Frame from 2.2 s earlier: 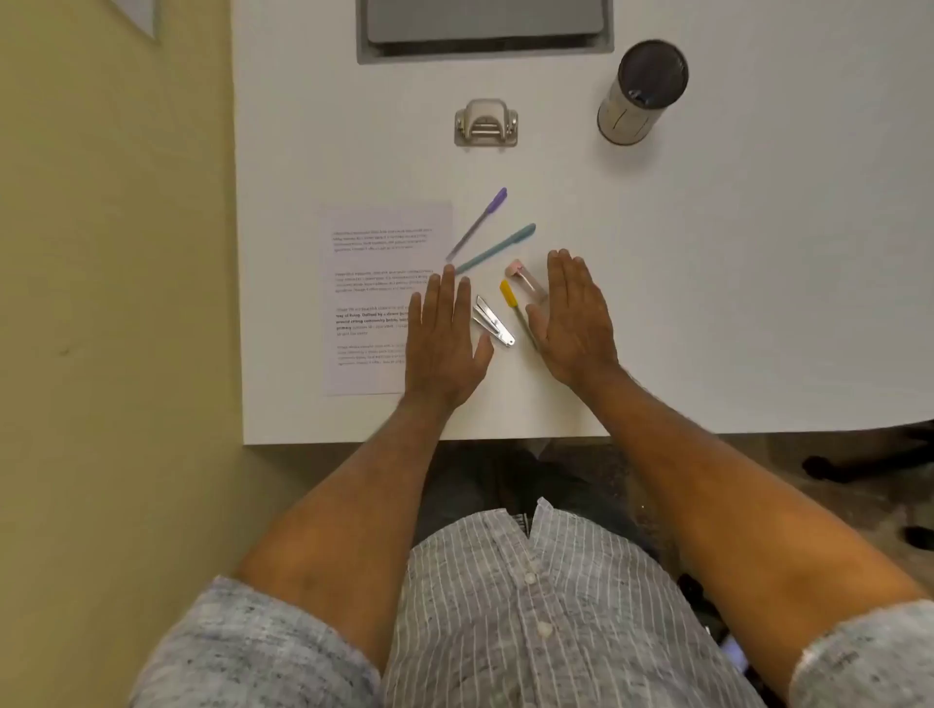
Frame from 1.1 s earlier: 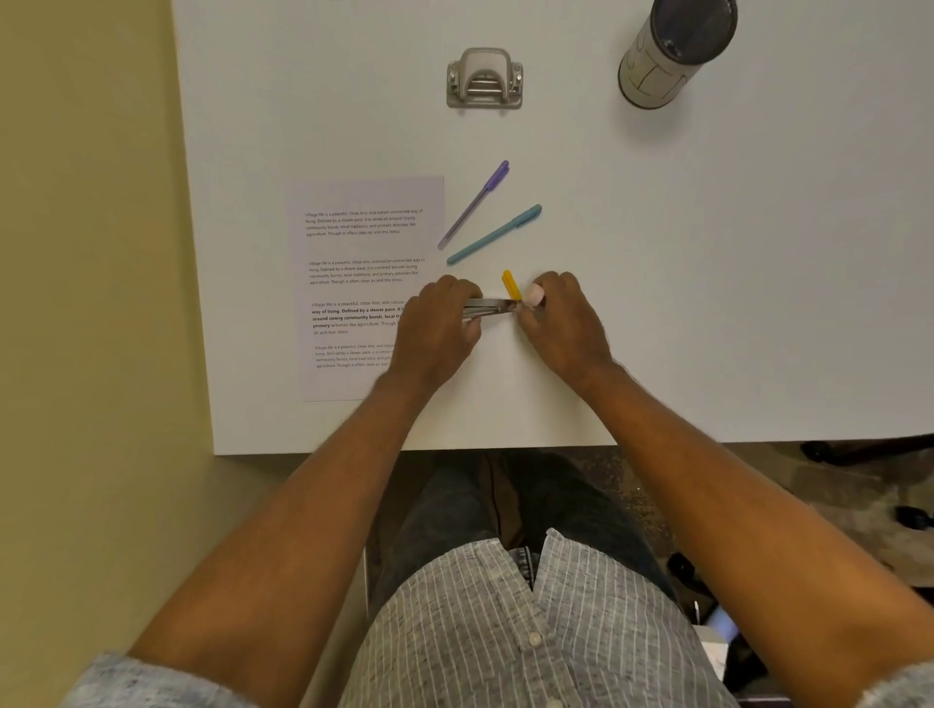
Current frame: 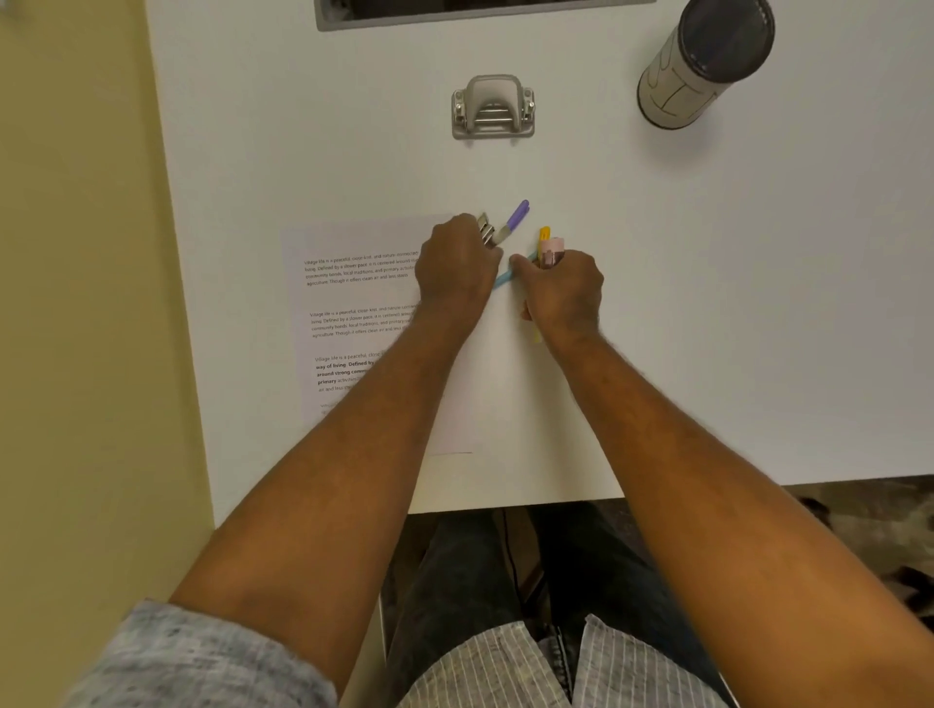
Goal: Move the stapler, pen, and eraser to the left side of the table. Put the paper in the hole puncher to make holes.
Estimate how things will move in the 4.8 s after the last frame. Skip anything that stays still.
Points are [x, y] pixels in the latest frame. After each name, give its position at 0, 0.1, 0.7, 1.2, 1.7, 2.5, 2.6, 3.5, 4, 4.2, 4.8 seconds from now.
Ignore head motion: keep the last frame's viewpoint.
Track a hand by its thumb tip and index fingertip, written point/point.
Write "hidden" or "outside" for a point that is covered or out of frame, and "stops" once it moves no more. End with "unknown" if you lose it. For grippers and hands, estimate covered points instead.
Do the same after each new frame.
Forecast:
small silver stapler: [485, 235] [487, 234] [410, 245] [191, 219] [212, 226] [214, 237] [214, 236] [214, 250] stops
purple-capped pen: [504, 234] [504, 234] [435, 227] [213, 199] [224, 204] [234, 229] stops
light blue pen: [511, 274] [515, 287] [454, 264] [238, 235] [239, 242] stops
yellow-capped pen: [543, 254] [542, 253] [461, 216] [234, 188] [226, 191] [249, 235] stops
pink eraser in a clear case: [553, 254] [551, 254] [476, 233] [247, 207] [239, 210] [259, 203] [257, 205] stops
left hand: [494, 244]/[474, 244] [493, 244]/[478, 248] [428, 246]/[431, 258] [223, 238]/[229, 221] [233, 244]/[230, 241] [217, 242]/[191, 234] [218, 243]/[194, 233] [397, 350]/[340, 309] [414, 349]/[349, 310] stops
right hand: [515, 252]/[532, 271] [516, 255]/[532, 271] [436, 238]/[427, 239] [231, 223]/[224, 222] [233, 229]/[252, 224] [241, 190]/[270, 200] [246, 190]/[271, 204] [412, 224]/[422, 200] [402, 240]/[430, 213] [403, 233]/[435, 203] [419, 248]/[443, 225]

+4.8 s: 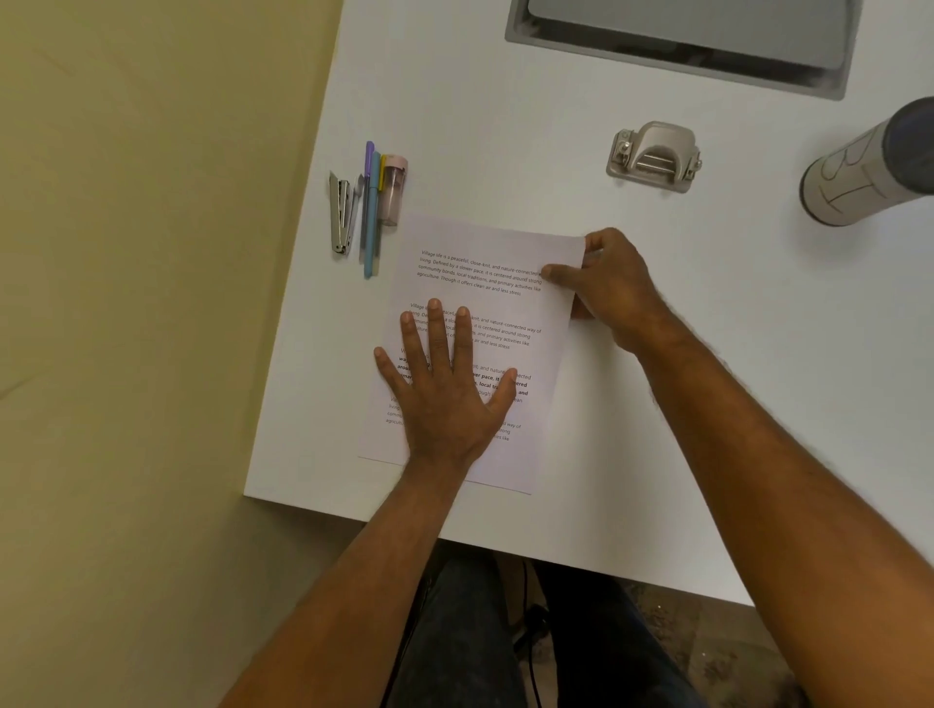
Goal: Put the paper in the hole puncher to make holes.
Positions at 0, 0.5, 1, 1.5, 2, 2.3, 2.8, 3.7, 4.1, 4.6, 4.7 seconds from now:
printed white paper: [473, 352] [474, 352] [486, 350] [576, 318] [611, 327] [610, 330] [630, 298] [635, 262] [635, 260] [630, 248] [630, 247]
left hand: [508, 369]/[452, 311] [509, 369]/[453, 311] [497, 367]/[433, 314] [478, 353]/[393, 326] [501, 350]/[514, 337] [500, 337]/[516, 326] [512, 286]/[528, 281] [522, 244]/[533, 240] [518, 240]/[532, 235] [513, 228]/[528, 224] [512, 227]/[526, 224]
right hand: [545, 269]/[575, 254] [545, 267]/[547, 255] [577, 284]/[573, 282] [695, 325]/[689, 319] [716, 382]/[710, 371] [718, 387]/[715, 370] [746, 325]/[736, 315] [748, 295]/[743, 287] [750, 292]/[740, 283] [752, 281]/[742, 270] [750, 284]/[744, 267]

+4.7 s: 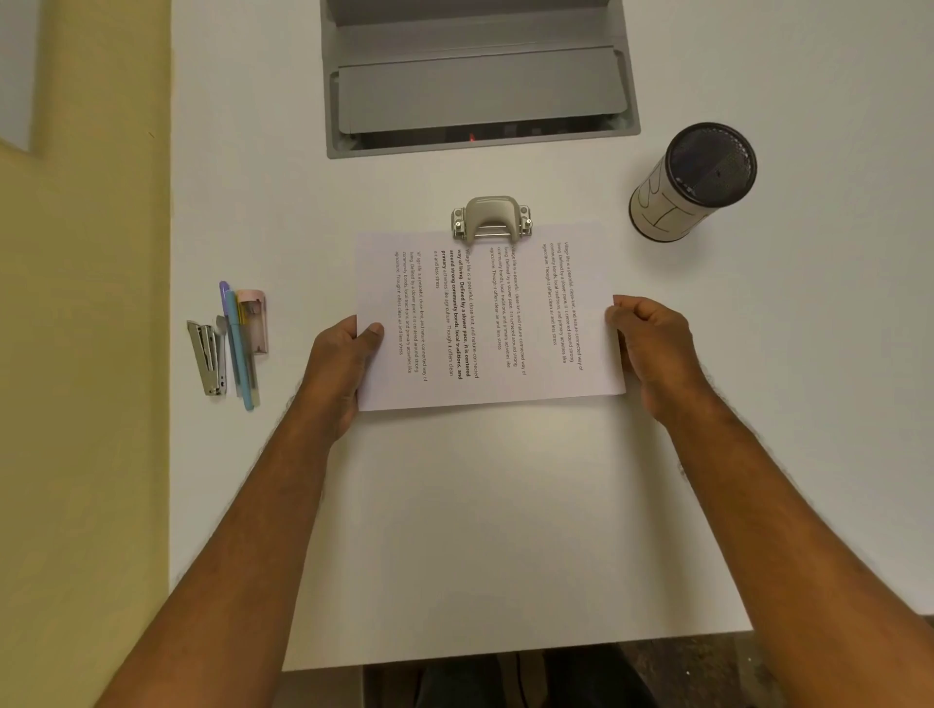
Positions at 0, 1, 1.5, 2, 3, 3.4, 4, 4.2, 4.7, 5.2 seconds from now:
printed white paper: [487, 315] [488, 314] [486, 315] [484, 315] [483, 318] [482, 317] [482, 316] [483, 317] [482, 319] [488, 335]
left hand: [376, 325]/[389, 318] [378, 324]/[392, 322] [376, 324]/[392, 321] [375, 322]/[390, 320] [375, 324]/[388, 321] [376, 324]/[388, 319] [375, 324]/[388, 322] [375, 325]/[389, 323] [377, 326]/[390, 321] [382, 345]/[395, 338]
right hand: [611, 316]/[599, 303] [621, 315]/[612, 299] [495, 202]/[498, 189] [438, 190]/[457, 174] [431, 192]/[459, 142] [433, 192]/[458, 145] [443, 189]/[462, 170] [446, 188]/[463, 163] [577, 303]/[597, 271] [613, 337]/[632, 322]

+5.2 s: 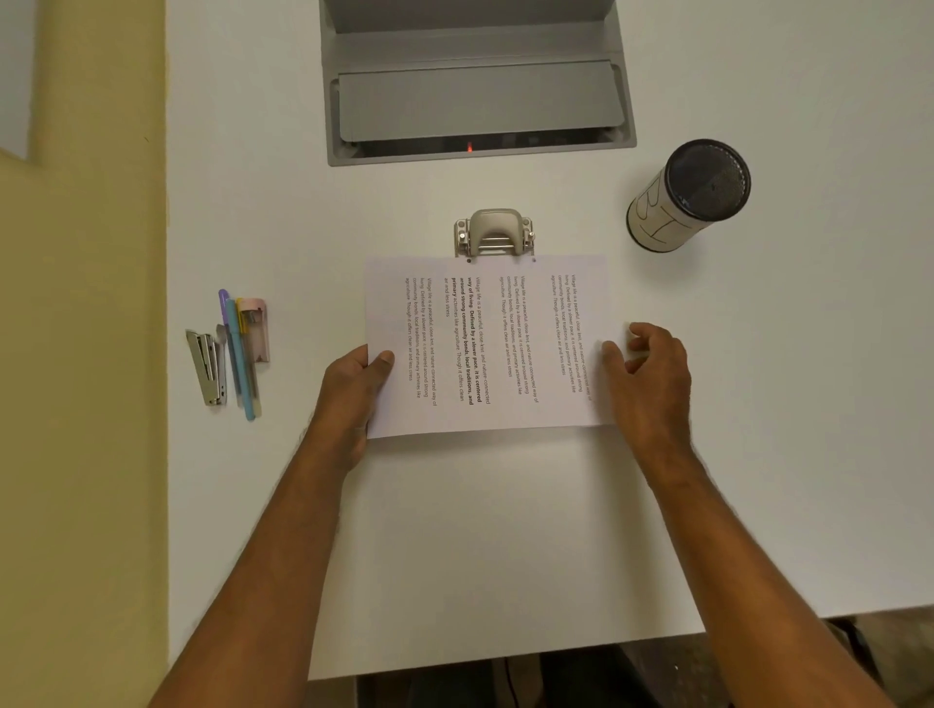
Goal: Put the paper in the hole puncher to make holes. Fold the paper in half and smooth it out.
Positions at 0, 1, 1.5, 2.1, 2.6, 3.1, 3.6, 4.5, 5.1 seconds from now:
printed white paper: [492, 343] [515, 380] [537, 406] [510, 464] [471, 460] [437, 453] [495, 386] [555, 361] [560, 365]
left hand: [387, 353]/[399, 347] [418, 417]/[426, 400] [453, 466]/[449, 446] [415, 463]/[433, 464] [378, 474]/[395, 476] [346, 470]/[362, 468] [405, 393]/[421, 385] [420, 391]/[432, 364] [447, 391]/[445, 355]
right hand: [614, 345]/[632, 330] [558, 427]/[562, 405] [565, 444]/[571, 428] [560, 476]/[550, 455] [534, 461]/[526, 443] [500, 450]/[489, 433] [568, 390]/[561, 370] [637, 377]/[653, 347] [631, 397]/[663, 354]

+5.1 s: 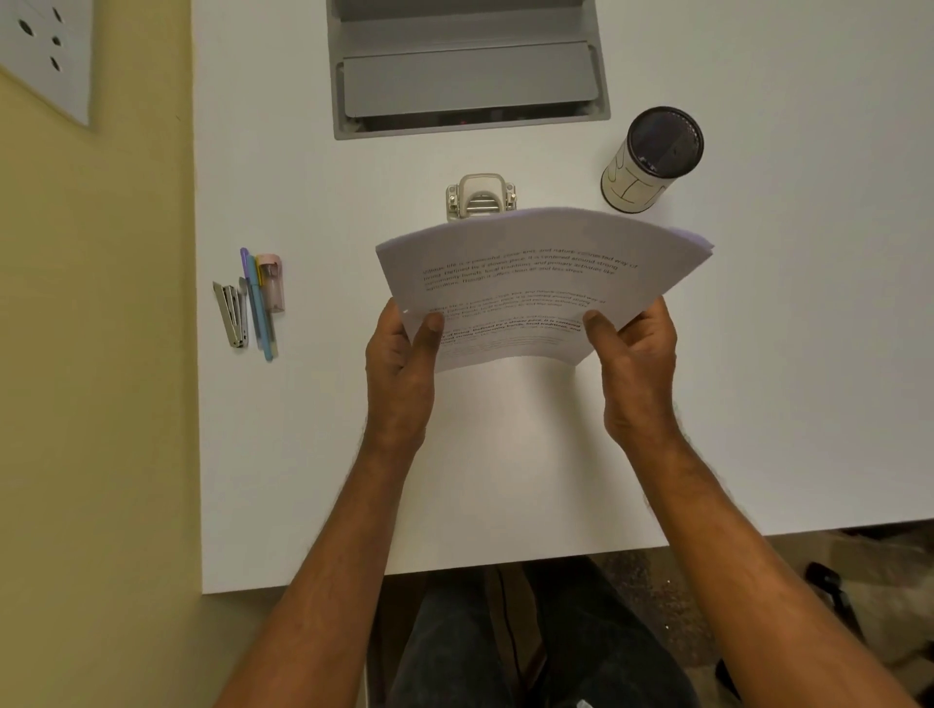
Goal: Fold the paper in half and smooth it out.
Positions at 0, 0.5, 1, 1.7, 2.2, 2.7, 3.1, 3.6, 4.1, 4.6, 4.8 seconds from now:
printed white paper: [525, 288] [529, 285] [531, 288] [541, 290] [536, 279] [544, 264] [554, 272] [546, 278] [524, 276] [522, 289] [527, 274]
left hand: [433, 311]/[431, 281] [439, 309]/[431, 278] [455, 308]/[446, 276] [465, 296]/[460, 265] [464, 297]/[460, 267] [468, 280]/[459, 250] [479, 292]/[474, 261] [470, 294]/[468, 271] [422, 280]/[431, 261] [441, 342]/[450, 324] [441, 331]/[451, 316]
right hand: [587, 317]/[606, 272] [601, 281]/[630, 242] [575, 297]/[602, 253] [585, 289]/[617, 252] [578, 291]/[603, 253] [596, 277]/[625, 238] [588, 286]/[624, 238] [585, 289]/[619, 243] [584, 279]/[602, 257] [584, 276]/[587, 257] [591, 266]/[595, 250]

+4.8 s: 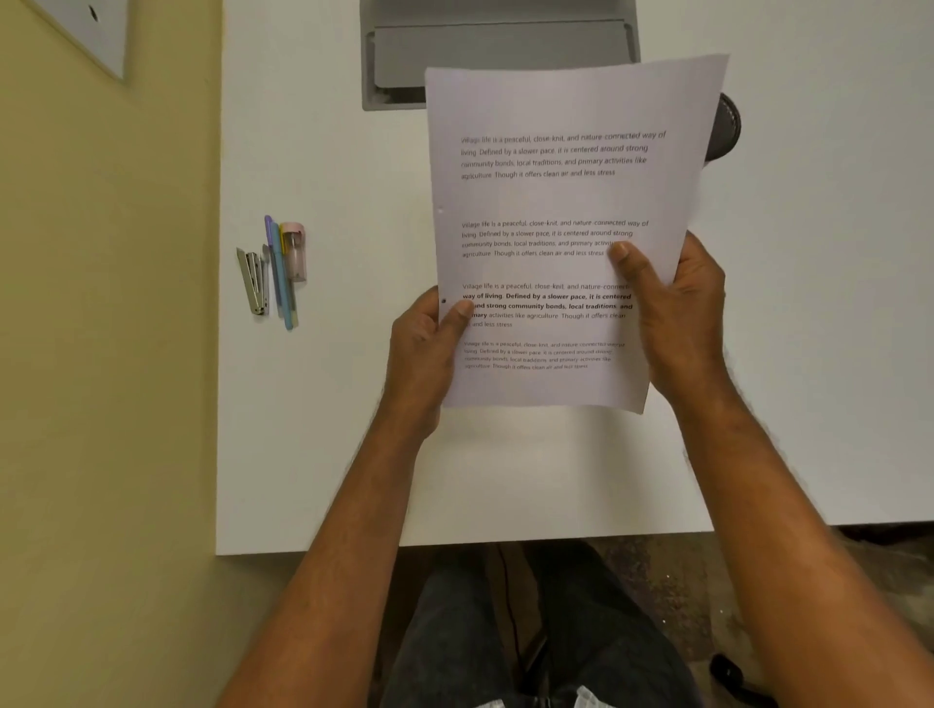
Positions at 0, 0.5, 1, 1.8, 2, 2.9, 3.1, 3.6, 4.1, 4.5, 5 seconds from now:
printed white paper: [558, 247] [541, 190] [484, 319] [376, 347] [380, 341] [400, 347] [407, 350] [424, 353] [415, 359] [407, 356] [408, 356]
left hand: [466, 302]/[477, 288] [447, 261]/[456, 244] [414, 365]/[420, 351] [327, 362]/[329, 342] [331, 358]/[333, 340] [353, 357]/[355, 343] [359, 359]/[361, 343] [371, 361]/[376, 346] [337, 363]/[346, 368] [327, 360]/[334, 366] [325, 360]/[331, 368]
right hand: [624, 241]/[628, 226] [590, 327]/[596, 301] [558, 349]/[550, 330] [474, 463]/[469, 406] [479, 410]/[471, 360] [517, 374]/[518, 323] [520, 359]/[524, 310] [528, 334]/[522, 320] [476, 360]/[478, 347] [479, 362]/[480, 343] [480, 368]/[486, 336]

